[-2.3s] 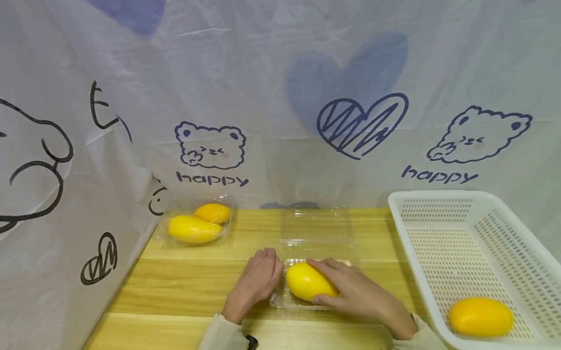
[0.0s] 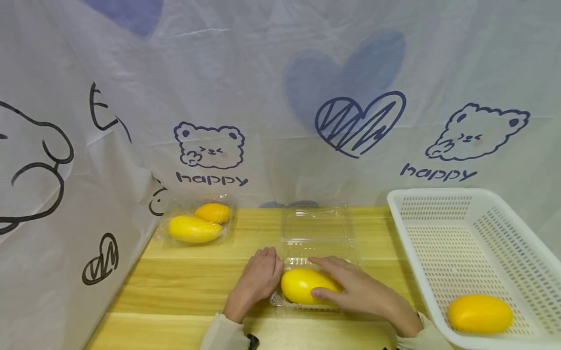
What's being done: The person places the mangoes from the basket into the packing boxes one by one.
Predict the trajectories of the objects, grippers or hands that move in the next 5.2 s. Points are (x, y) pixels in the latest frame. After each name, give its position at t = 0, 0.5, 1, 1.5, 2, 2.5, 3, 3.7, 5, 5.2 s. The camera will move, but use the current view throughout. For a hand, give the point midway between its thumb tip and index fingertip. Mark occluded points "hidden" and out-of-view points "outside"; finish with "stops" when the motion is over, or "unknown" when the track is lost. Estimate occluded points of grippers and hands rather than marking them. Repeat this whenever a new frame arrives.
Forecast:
small orange mango: (480, 314) (480, 314) (480, 314) (480, 314) (480, 314) (480, 314) (480, 314) (482, 317) (468, 285) (464, 279)
right hand: (307, 267) (332, 252) (368, 249) (402, 255) (430, 271) (447, 288) (455, 301) (460, 309) (445, 279) (442, 273)

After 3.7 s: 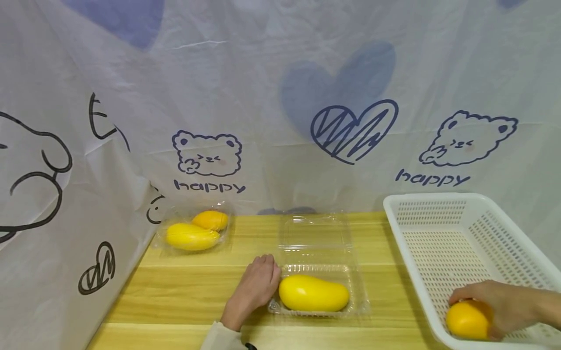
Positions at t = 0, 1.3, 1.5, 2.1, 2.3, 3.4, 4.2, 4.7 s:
small orange mango: (476, 319) (461, 287) (457, 281) (450, 269) (445, 267) (418, 250) (398, 246) (379, 248)
right hand: (457, 313) (442, 282) (439, 276) (428, 258) (423, 255) (398, 231) (380, 224) (366, 226)

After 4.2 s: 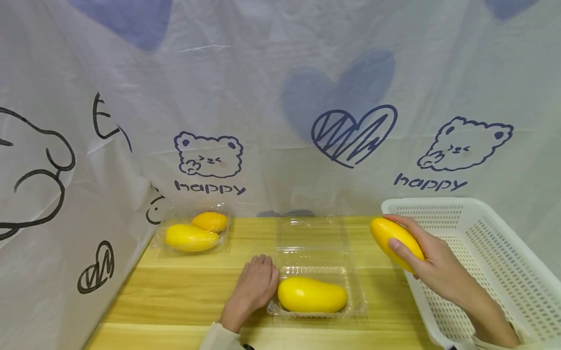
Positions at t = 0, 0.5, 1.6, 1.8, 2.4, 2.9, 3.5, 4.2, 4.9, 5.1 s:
small orange mango: (397, 244) (377, 246) (348, 240) (344, 244) (332, 255) (325, 266) (323, 270) stops
right hand: (379, 226) (365, 229) (339, 235) (338, 238) (327, 249) (321, 258) (320, 263) (320, 265) (331, 241) (340, 238)

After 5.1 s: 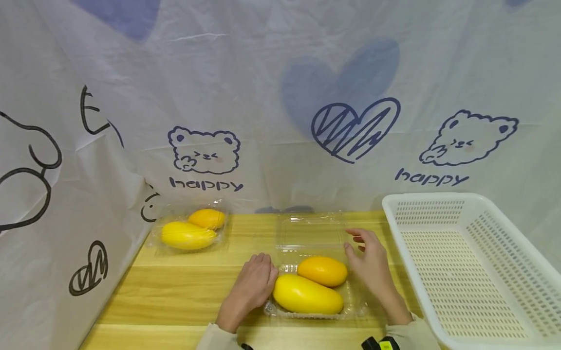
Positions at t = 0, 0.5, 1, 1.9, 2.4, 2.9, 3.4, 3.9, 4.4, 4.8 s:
large yellow mango: (308, 295) (308, 295) (308, 295) (308, 295) (308, 295) (308, 295) (305, 287) (305, 271) (305, 258) (305, 258)
small orange mango: (323, 271) (323, 271) (323, 271) (323, 271) (323, 271) (323, 271) (319, 266) (317, 251) (315, 238) (316, 237)
clear plastic clamshell box: (314, 272) (313, 272) (313, 271) (312, 268) (313, 267) (311, 269) (308, 264) (305, 257) (306, 244) (306, 244)
left hand: (271, 264) (270, 264) (271, 265) (271, 265) (271, 266) (269, 264) (269, 256) (269, 247) (272, 235) (271, 236)

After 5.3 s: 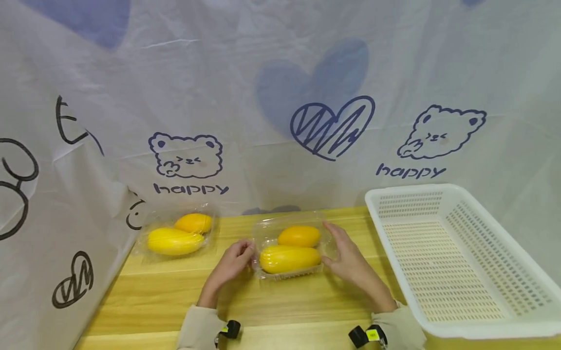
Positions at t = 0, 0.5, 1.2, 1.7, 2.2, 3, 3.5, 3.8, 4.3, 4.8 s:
left hand: (255, 246) (253, 242) (255, 259) (254, 260) (254, 260) (254, 260) (254, 257) (253, 257) (253, 257) (252, 252)
right hand: (319, 236) (320, 240) (314, 240) (282, 280) (266, 279) (262, 266) (261, 264) stops

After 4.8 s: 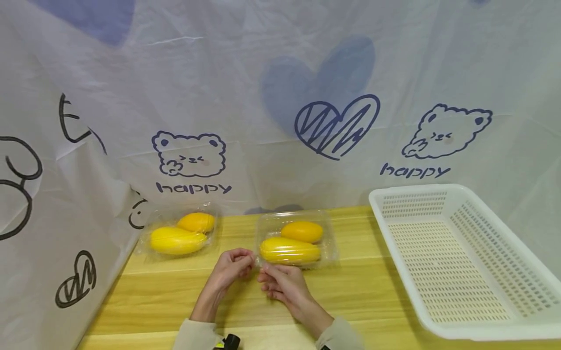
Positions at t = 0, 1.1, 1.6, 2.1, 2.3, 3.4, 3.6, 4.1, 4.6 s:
left hand: (255, 252) (253, 253) (253, 253) (253, 253) (253, 250) (319, 270) (323, 266) (322, 256) (324, 254)
right hand: (261, 263) (316, 235) (334, 230) (332, 237) (332, 238) (330, 242) (329, 242) stops

